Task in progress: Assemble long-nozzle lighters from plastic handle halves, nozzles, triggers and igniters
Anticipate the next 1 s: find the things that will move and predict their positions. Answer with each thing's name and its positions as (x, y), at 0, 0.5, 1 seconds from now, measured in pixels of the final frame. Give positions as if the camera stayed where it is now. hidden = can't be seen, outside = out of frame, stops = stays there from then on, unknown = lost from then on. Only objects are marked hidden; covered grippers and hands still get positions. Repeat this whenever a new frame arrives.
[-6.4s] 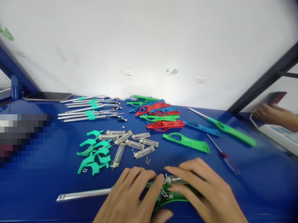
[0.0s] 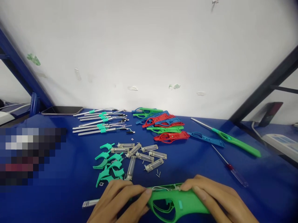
green plastic handle half: (186, 174) (178, 195) (177, 194)

